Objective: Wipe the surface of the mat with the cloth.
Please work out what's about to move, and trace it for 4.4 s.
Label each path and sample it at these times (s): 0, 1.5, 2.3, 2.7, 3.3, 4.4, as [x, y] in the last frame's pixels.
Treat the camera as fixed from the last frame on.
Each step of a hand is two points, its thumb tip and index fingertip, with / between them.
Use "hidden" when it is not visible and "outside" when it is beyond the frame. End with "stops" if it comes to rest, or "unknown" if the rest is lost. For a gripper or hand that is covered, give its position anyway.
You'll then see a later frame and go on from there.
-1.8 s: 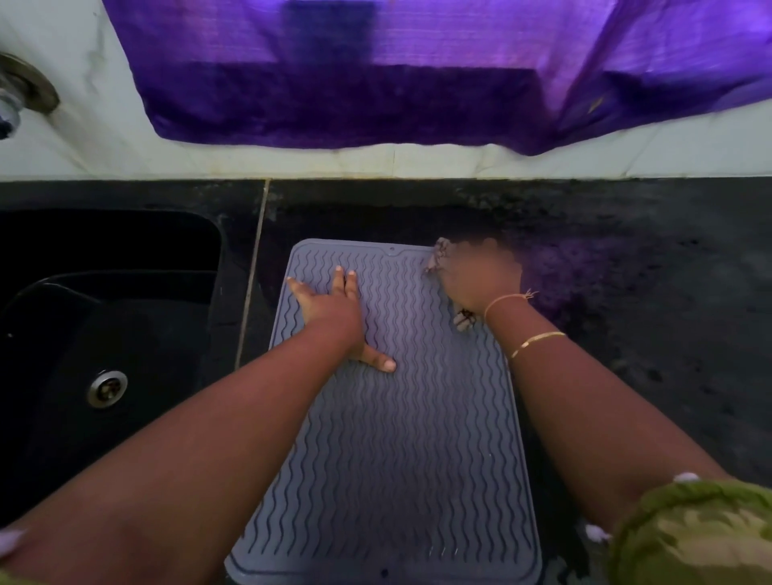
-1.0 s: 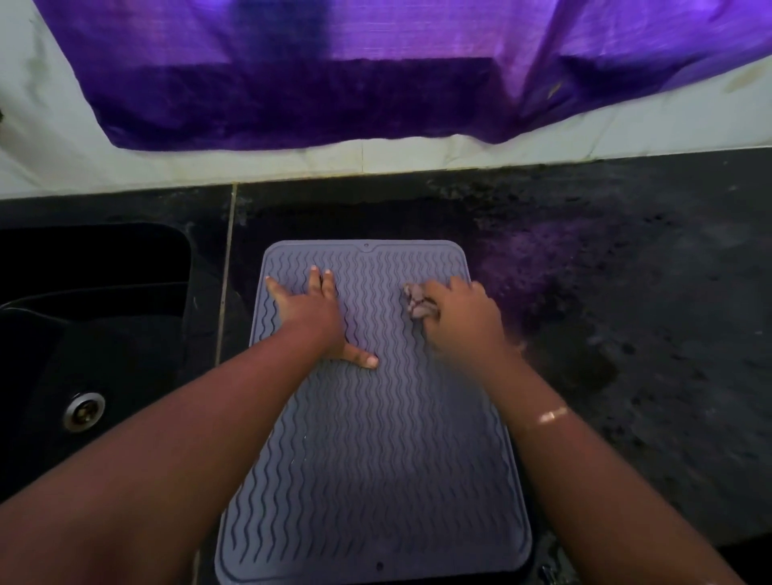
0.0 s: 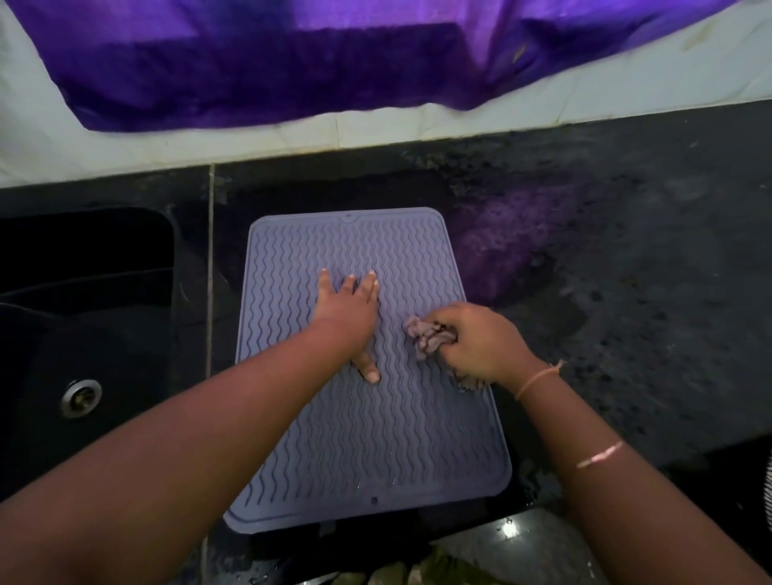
beige checkered cloth: [434, 340] [421, 394] [401, 294] [414, 387] [392, 325] [393, 377]
left hand: [375, 379]/[371, 274] [371, 413]/[374, 305] [372, 413]/[367, 300] stops
right hand: [436, 341]/[418, 324] [428, 404]/[408, 370] [381, 310]/[397, 288] [411, 390]/[413, 394] [387, 364]/[393, 311] [399, 417]/[403, 375]

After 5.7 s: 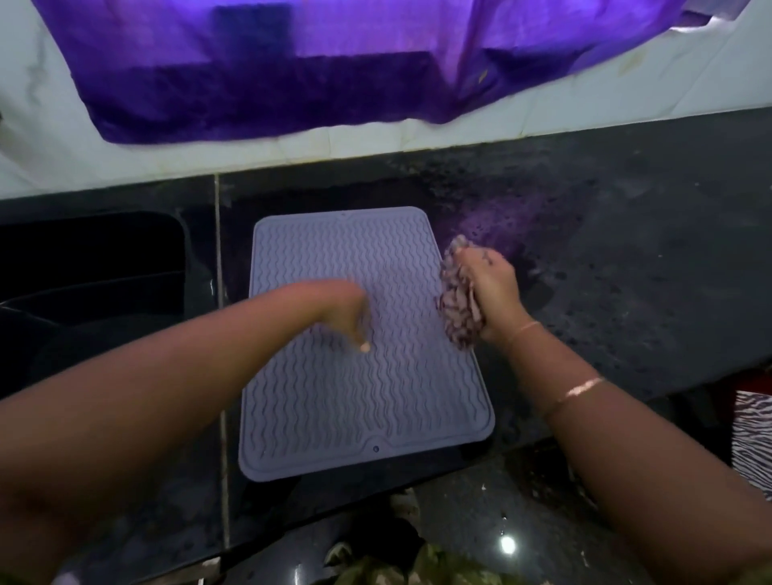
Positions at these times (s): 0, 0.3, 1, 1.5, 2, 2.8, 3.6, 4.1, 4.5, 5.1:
beige checkered cloth: [458, 296] [420, 193] [374, 203] [381, 243] [408, 251] [406, 282] [408, 321] [420, 258] [423, 317] [415, 251]
left hand: [367, 350]/[363, 312] [389, 328]/[377, 254] [393, 324]/[372, 253] [395, 319]/[370, 242] [397, 315]/[369, 239] [397, 316]/[369, 239] [396, 314]/[369, 239] [401, 350]/[388, 271] [399, 363]/[386, 272] [399, 361]/[386, 270]
right hand: [452, 245]/[447, 261] [440, 173]/[425, 173] [353, 229]/[348, 216] [360, 214]/[354, 206] [383, 222]/[398, 206] [399, 247]/[412, 232] [397, 286]/[403, 263] [398, 229]/[401, 220] [416, 291]/[422, 273] [397, 215]/[405, 207]

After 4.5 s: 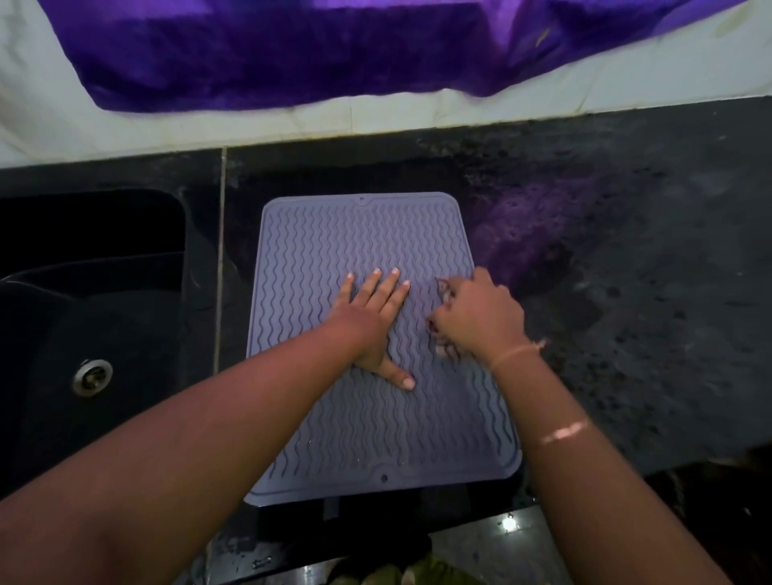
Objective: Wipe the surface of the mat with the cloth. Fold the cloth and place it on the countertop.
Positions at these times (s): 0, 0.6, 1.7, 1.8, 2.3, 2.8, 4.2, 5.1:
beige checkered cloth: [444, 332] [441, 248] [459, 363] [460, 410] [467, 381] [506, 489] [556, 382] [484, 285]
left hand: [413, 384]/[405, 275] [412, 381]/[405, 273] [402, 421]/[405, 308] [401, 421]/[404, 307] [402, 421]/[405, 309] [402, 423]/[400, 322] [428, 422]/[404, 365] [422, 249]/[450, 247]
right hand: [438, 303]/[447, 280] [423, 207]/[433, 197] [448, 321]/[459, 302] [454, 361]/[459, 334] [449, 321]/[452, 315] [474, 418]/[475, 426] [543, 379]/[550, 332] [469, 197]/[471, 179]

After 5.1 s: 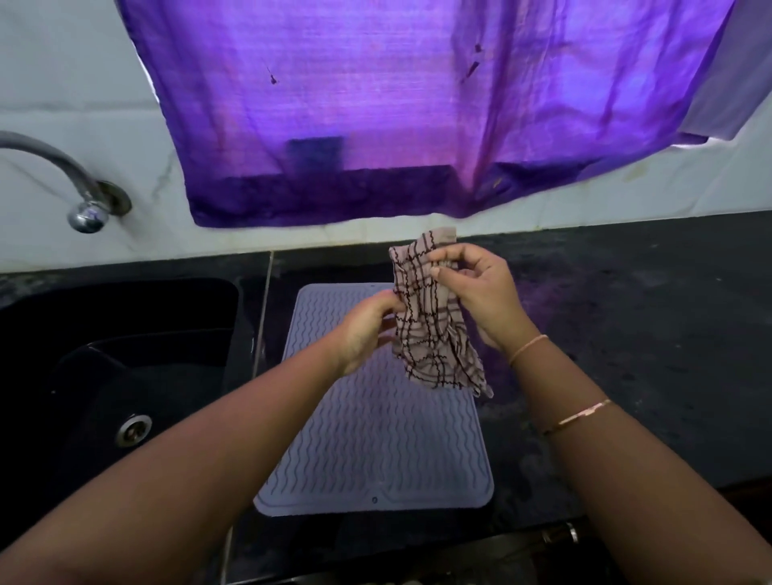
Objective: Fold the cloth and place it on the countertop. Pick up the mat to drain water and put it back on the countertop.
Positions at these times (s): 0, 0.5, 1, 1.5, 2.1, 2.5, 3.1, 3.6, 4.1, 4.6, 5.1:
grey ribbed silicone drying mat: [376, 382] [376, 382] [376, 382] [376, 382] [376, 382] [376, 382] [376, 382] [369, 383] [368, 381] [364, 347] [362, 196]
beige checkered cloth: [432, 316] [424, 291] [412, 323] [440, 317] [517, 373] [499, 374] [515, 365] stops
left hand: [404, 306]/[423, 306] [408, 275]/[420, 282] [408, 305]/[414, 298] [424, 298]/[421, 288] [503, 344]/[477, 321] [477, 361]/[481, 353] [365, 378]/[365, 373] [340, 506]/[337, 460] [351, 462]/[351, 438] [341, 422]/[342, 364] [284, 107]/[295, 105]
right hand: [429, 272]/[426, 260] [451, 242]/[444, 224] [422, 290]/[444, 259] [455, 306]/[453, 293] [524, 332]/[539, 314] [510, 357]/[511, 344] [378, 401]/[377, 391] [357, 469]/[363, 430] [363, 453]/[358, 431] [395, 417]/[392, 391] [408, 103]/[397, 106]

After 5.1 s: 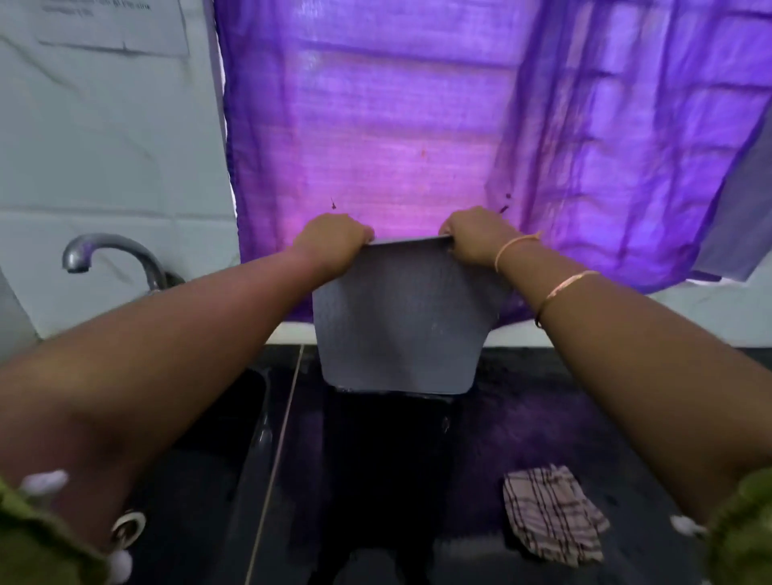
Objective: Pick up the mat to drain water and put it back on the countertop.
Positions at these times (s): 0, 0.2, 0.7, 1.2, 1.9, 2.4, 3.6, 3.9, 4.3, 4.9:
grey ribbed silicone drying mat: [404, 314] [397, 269] [380, 282] [400, 271] [394, 287] [400, 274] [411, 303] [403, 321] [395, 307] [388, 443]
left hand: [349, 240]/[357, 237] [339, 186]/[348, 181] [331, 176]/[342, 158] [332, 180]/[336, 168] [333, 192]/[339, 189] [338, 200]/[345, 199] [340, 182]/[346, 169] [329, 210]/[339, 205] [327, 277]/[354, 256] [329, 532]/[339, 513]
right hand: [454, 244]/[443, 243] [456, 189]/[442, 189] [447, 186]/[433, 185] [455, 189]/[444, 186] [450, 209]/[437, 206] [454, 202]/[439, 192] [480, 191]/[458, 183] [460, 222]/[440, 218] [455, 296]/[440, 287] [442, 532]/[417, 514]

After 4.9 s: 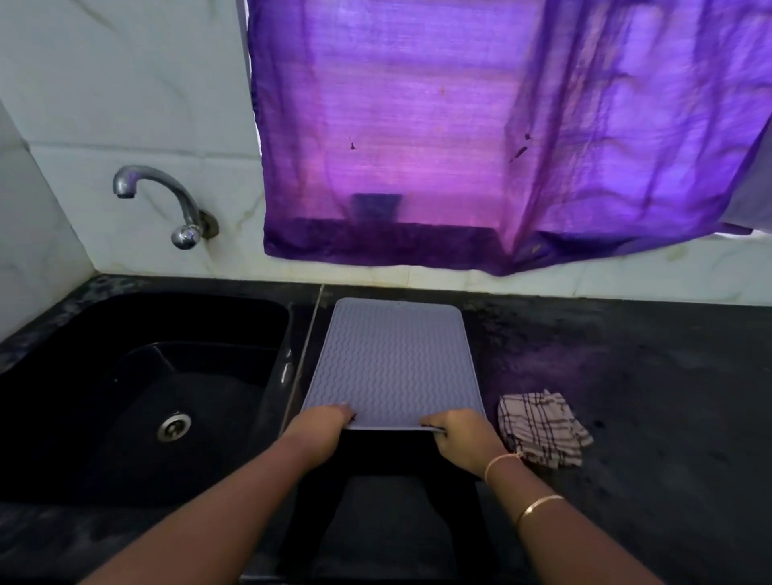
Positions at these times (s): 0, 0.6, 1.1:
grey ribbed silicone drying mat: [396, 362] [385, 400] [388, 408]
left hand: [342, 425]/[351, 414] [306, 483]/[342, 437] [340, 496]/[345, 450]
right hand: [438, 431]/[418, 418] [436, 486]/[416, 462] [425, 491]/[419, 475]

